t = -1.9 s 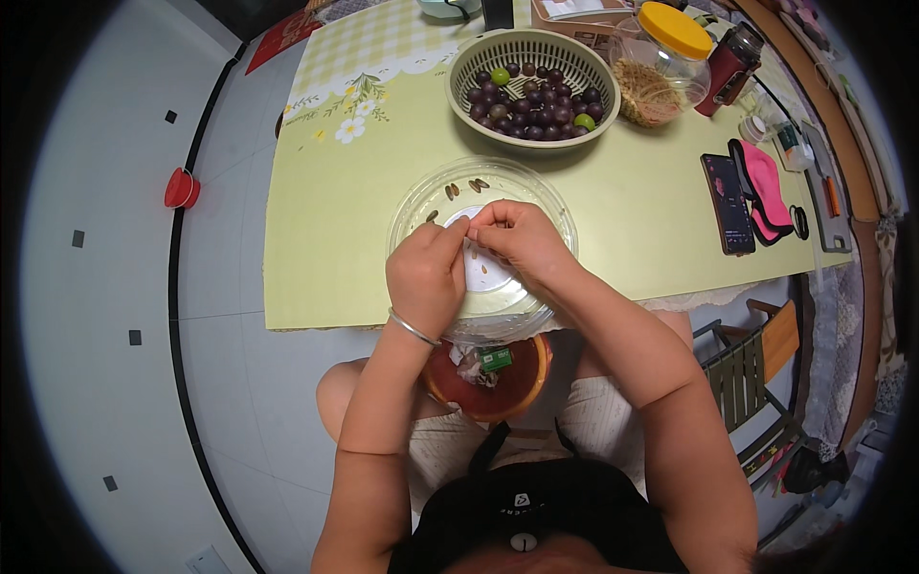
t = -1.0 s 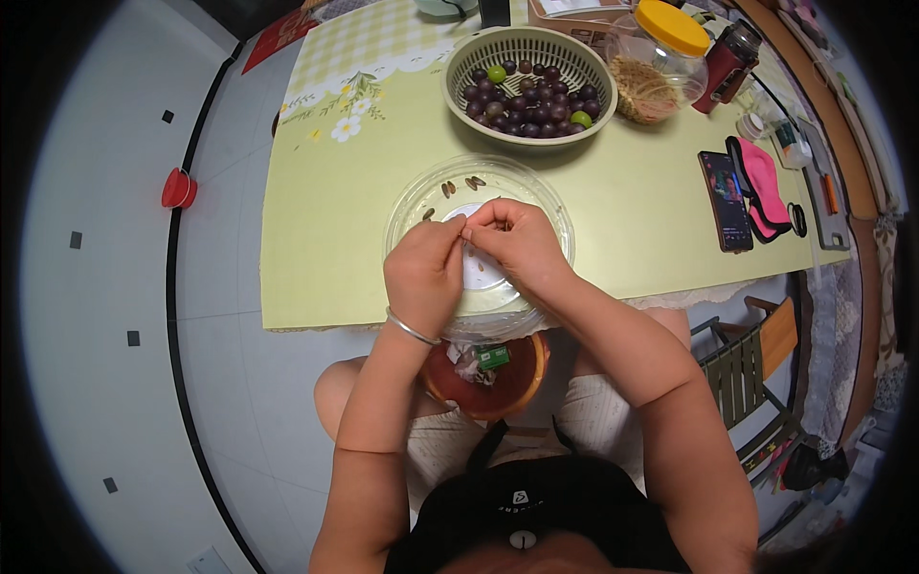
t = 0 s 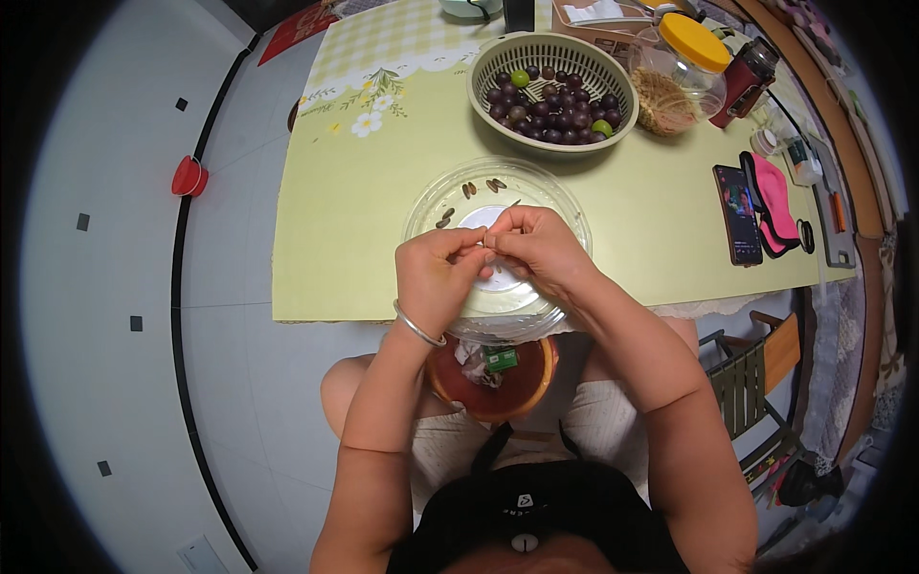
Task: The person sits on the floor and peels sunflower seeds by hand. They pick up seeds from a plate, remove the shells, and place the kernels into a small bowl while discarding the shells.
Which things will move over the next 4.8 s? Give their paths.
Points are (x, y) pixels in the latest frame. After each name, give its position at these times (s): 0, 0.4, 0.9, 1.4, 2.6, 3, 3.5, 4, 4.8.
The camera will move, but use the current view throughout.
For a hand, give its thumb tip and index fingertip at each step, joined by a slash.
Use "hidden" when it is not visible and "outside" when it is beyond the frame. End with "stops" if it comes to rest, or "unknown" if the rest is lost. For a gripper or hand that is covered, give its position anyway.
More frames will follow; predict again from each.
striped sunflower seed: (448, 214) (448, 214) (448, 214) hidden hidden hidden hidden (455, 211) (491, 235)
left hand: (485, 252)/(484, 235) (488, 250)/(490, 232) (482, 237)/(487, 229) (475, 228)/(479, 227) (466, 231)/(466, 225) (459, 200)/(466, 193) (448, 198)/(451, 190) (447, 213)/(446, 208) (489, 245)/(490, 232)
right hand: (490, 239)/(492, 243) (492, 240)/(497, 243) (490, 235)/(500, 239) (504, 226)/(508, 230) (505, 208)/(505, 228) (524, 187)/(525, 204) (518, 188)/(511, 195) (511, 200)/(497, 200) (487, 239)/(493, 244)

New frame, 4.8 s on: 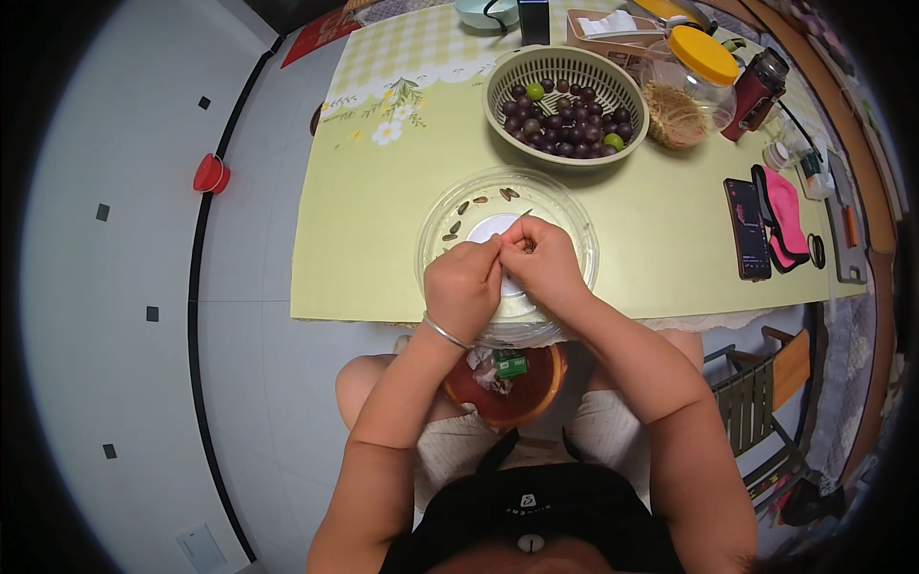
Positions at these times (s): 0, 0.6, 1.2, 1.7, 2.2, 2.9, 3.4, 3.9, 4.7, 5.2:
striped sunflower seed: (455, 227) (455, 227) (455, 227) (455, 227) (455, 227) (455, 227) (455, 227) (493, 229) (505, 244) (503, 244)
left hand: (499, 254)/(500, 241) (498, 258)/(500, 245) (490, 257)/(488, 246) (489, 258)/(486, 249) (494, 253)/(490, 243) (490, 254)/(491, 252) (442, 229)/(441, 223) (484, 236)/(487, 220) (502, 252)/(502, 238) (496, 248)/(497, 232)
right hand: (497, 247)/(503, 252) (505, 250)/(510, 249) (532, 223)/(526, 218) (517, 234)/(507, 236) (503, 251)/(505, 250) (522, 233)/(519, 233) (540, 221)/(530, 221) (503, 236)/(502, 238) (508, 243)/(513, 244) (509, 242)/(512, 243)

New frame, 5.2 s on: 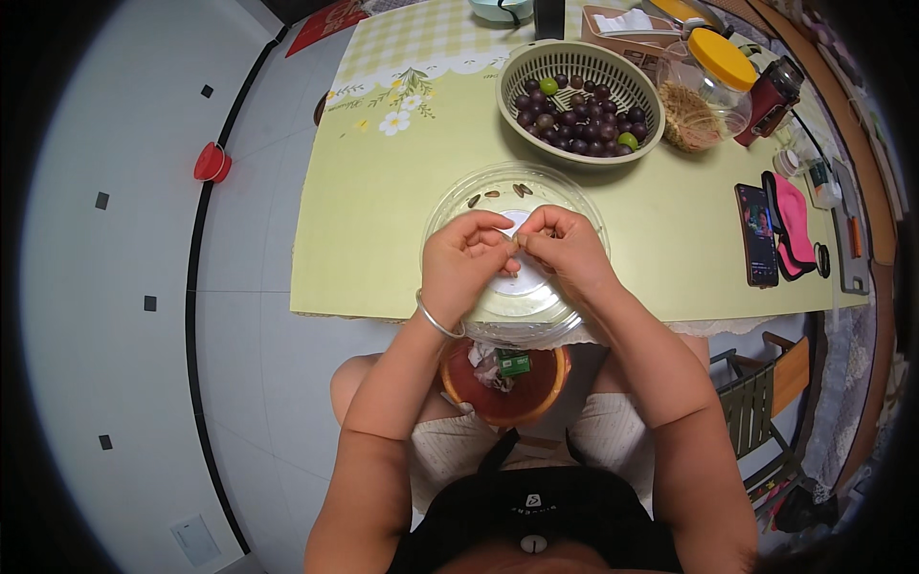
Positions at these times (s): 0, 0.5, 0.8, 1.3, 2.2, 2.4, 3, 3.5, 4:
striped sunflower seed: (455, 228) (455, 228) (455, 228) (455, 228) (515, 235) (517, 239) (511, 240) (499, 246) hidden
left hand: (507, 245)/(509, 229) (502, 248)/(504, 241) (496, 258)/(499, 245) (443, 222)/(446, 211) (513, 249)/(515, 233) (516, 254)/(518, 235) (503, 246)/(504, 233) (484, 247)/(491, 233) (444, 253)/(444, 244)
right hand: (521, 240)/(523, 241) (530, 232)/(531, 233) (554, 209)/(551, 218) (525, 219)/(515, 246) (516, 239)/(516, 241) (516, 243)/(518, 245) (516, 241)/(520, 242) (542, 219)/(535, 224) (524, 224)/(515, 245)

